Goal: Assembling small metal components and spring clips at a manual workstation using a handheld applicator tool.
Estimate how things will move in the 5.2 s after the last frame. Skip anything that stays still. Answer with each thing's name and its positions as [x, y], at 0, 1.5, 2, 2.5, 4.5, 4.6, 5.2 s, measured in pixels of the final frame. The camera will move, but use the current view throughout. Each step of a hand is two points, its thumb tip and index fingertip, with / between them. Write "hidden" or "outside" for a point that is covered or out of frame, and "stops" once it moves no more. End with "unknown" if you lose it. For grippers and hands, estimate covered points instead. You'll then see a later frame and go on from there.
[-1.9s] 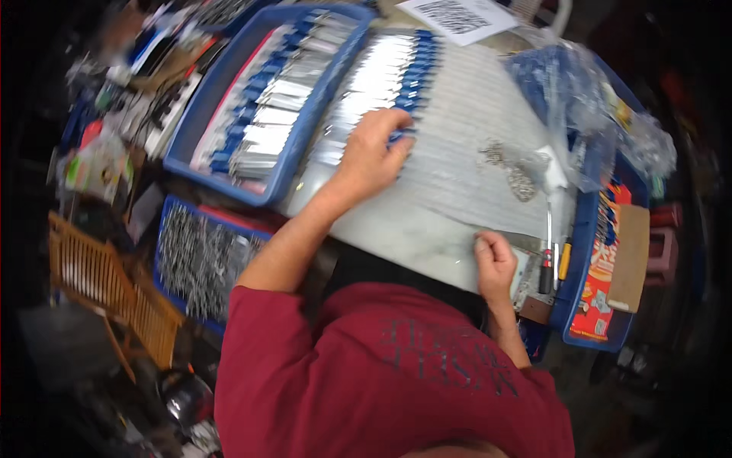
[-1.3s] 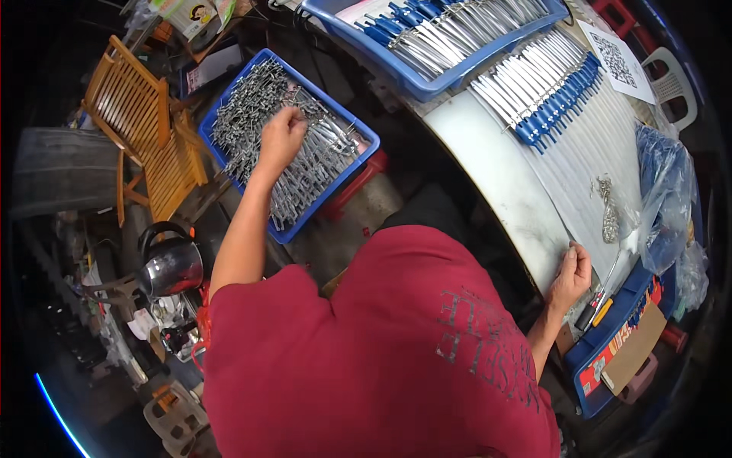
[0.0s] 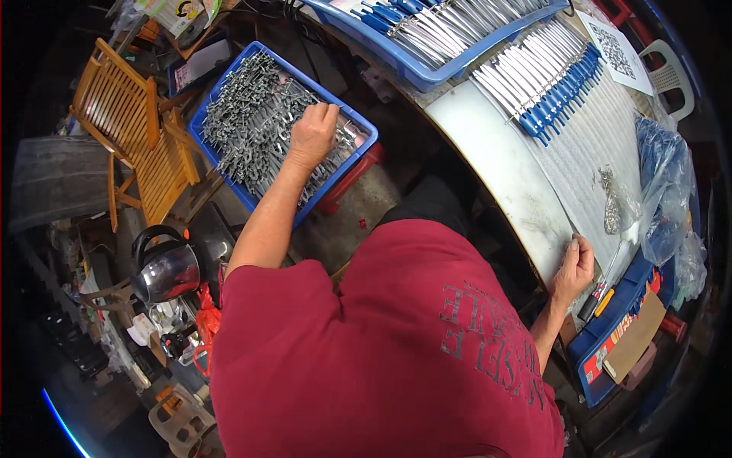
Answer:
bare metal drafting compass frame: hidden [538, 200] [547, 213] [543, 217] [543, 231] stops
left hand: [329, 122]/[336, 109] [545, 158]/[548, 157] [552, 205]/[558, 191] [552, 209]/[555, 201] [550, 219]/[551, 217] [549, 218]/[550, 217] [546, 221]/[546, 221]
right hand: [574, 242]/[575, 236] [538, 219]/[520, 223] [546, 229]/[521, 235] [559, 217]/[552, 210] [557, 229]/[551, 230] [557, 228]/[551, 229] [572, 221]/[570, 215]

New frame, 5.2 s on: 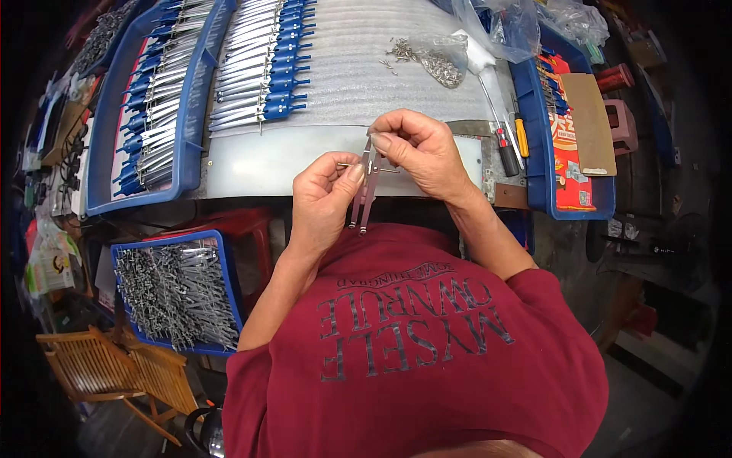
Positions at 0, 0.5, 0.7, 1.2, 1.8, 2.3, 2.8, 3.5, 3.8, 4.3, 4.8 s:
bare metal drafting compass frame: [366, 183] [369, 184] [369, 184] [374, 178] [374, 171] [374, 167] [377, 164] [377, 163] [377, 164] [380, 157] [385, 144]
left hand: [358, 168]/[364, 163] [362, 169]/[365, 164] [364, 170]/[368, 164] [376, 184]/[377, 180] [370, 190]/[373, 181] [371, 190]/[378, 179] [371, 186]/[372, 182] [371, 195]/[374, 187] [367, 195]/[367, 195] [366, 192]/[369, 183] [357, 171]/[362, 156]
right hand: [377, 140]/[375, 136] [379, 143]/[382, 144] [381, 143]/[384, 145] [387, 138]/[387, 139] [393, 129]/[390, 132] [396, 119]/[393, 123] [398, 115]/[394, 121] [391, 126]/[388, 126] [389, 129]/[389, 127] [393, 124]/[389, 119] [383, 146]/[382, 148]

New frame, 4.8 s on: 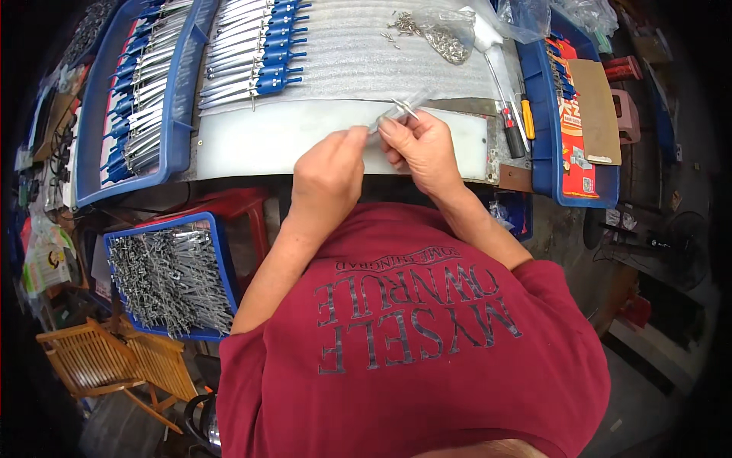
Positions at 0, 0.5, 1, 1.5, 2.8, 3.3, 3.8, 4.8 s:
left hand: [356, 147]/[362, 131] [374, 165]/[378, 161] [377, 173]/[377, 165] [373, 165]/[375, 160] [373, 165]/[377, 161] unknown
right hand: [384, 122]/[383, 124] [384, 137]/[378, 126] [384, 139]/[378, 121] [397, 116]/[389, 118] [393, 108]/[390, 116] stops

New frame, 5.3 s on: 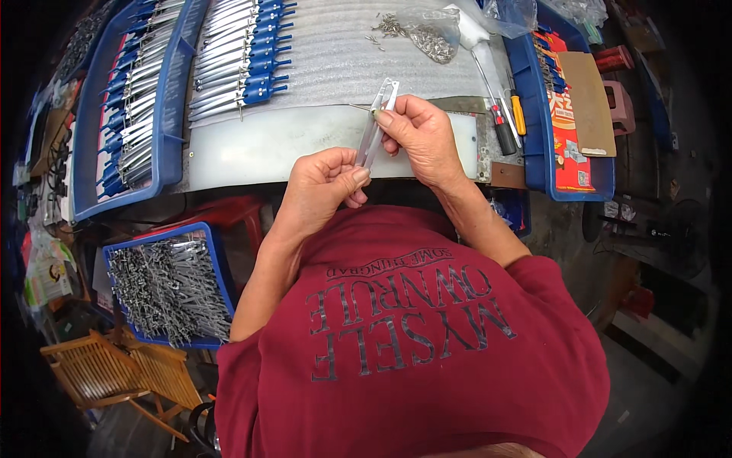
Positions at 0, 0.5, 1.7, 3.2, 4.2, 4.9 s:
bare metal drafting compass frame: [372, 132] [378, 147] [362, 134] [365, 140] [376, 143] [374, 143]
left hand: [365, 171]/[369, 167] [365, 181]/[371, 175] [358, 149]/[353, 127] [357, 154]/[353, 133] [370, 158]/[365, 135] [366, 159]/[364, 139]
right hand: [380, 115]/[379, 121] [394, 102]/[389, 105] [386, 121]/[379, 111] [377, 148]/[369, 146] [380, 155]/[381, 146] [380, 143]/[375, 133]

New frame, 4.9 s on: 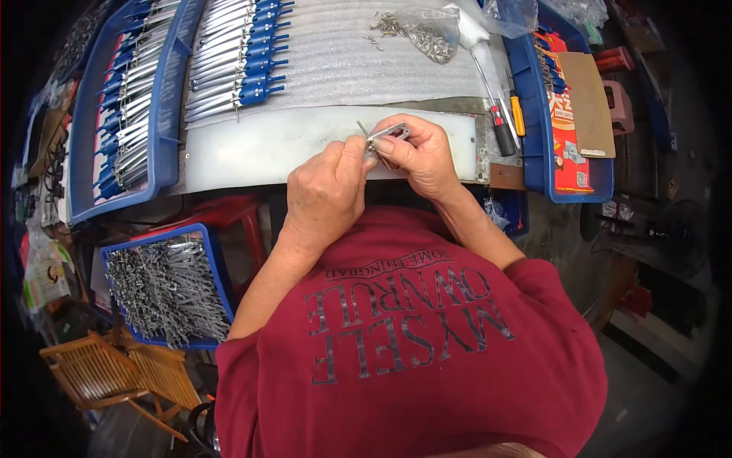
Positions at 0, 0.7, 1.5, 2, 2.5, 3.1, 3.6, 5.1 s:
bare metal drafting compass frame: [372, 144] [380, 163] [373, 151] [375, 186] [370, 173] [366, 170] [359, 152] [371, 163]
left hand: [363, 160]/[362, 140] [378, 171]/[364, 169] [366, 166]/[359, 147] [367, 195]/[378, 193] [355, 169]/[379, 185] [351, 158]/[378, 177] [360, 165]/[354, 148] [365, 176]/[357, 161]
right hand: [378, 145]/[373, 135] [383, 159]/[385, 152] [406, 136]/[385, 124] [403, 186]/[398, 165] [388, 151]/[388, 149] [382, 136]/[381, 139] [392, 145]/[383, 129] [386, 174]/[383, 148]

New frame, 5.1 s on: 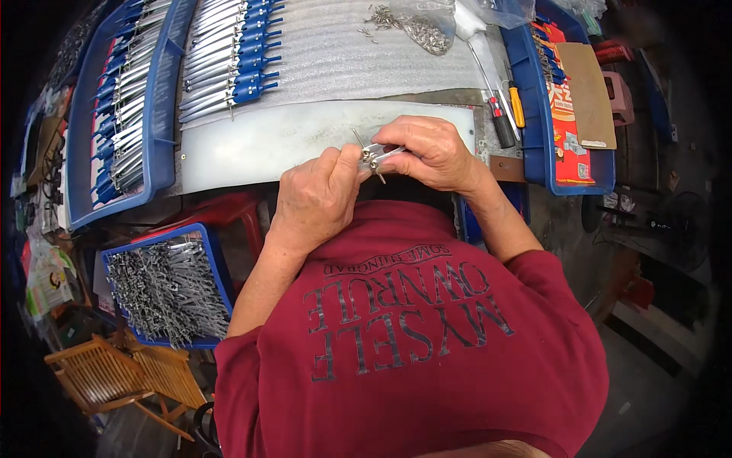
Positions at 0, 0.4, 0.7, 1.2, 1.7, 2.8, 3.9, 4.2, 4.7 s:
bare metal drafting compass frame: [367, 158] [366, 151] [365, 152] [365, 143] [368, 144] [364, 140] [348, 117] [345, 122] [346, 125]
left hand: [361, 171]/[353, 157] [360, 165]/[351, 150] [358, 167]/[350, 151] [359, 162]/[351, 146] [363, 162]/[355, 145] [360, 156]/[353, 137] [337, 133]/[339, 114] [337, 137]/[336, 113] [341, 139]/[336, 117]
right hand: [383, 169]/[379, 142] [381, 159]/[377, 135] [382, 159]/[374, 129] [375, 155]/[371, 151] [373, 155]/[374, 147] [380, 144]/[375, 140] [500, 1]/[497, 4] outside outside

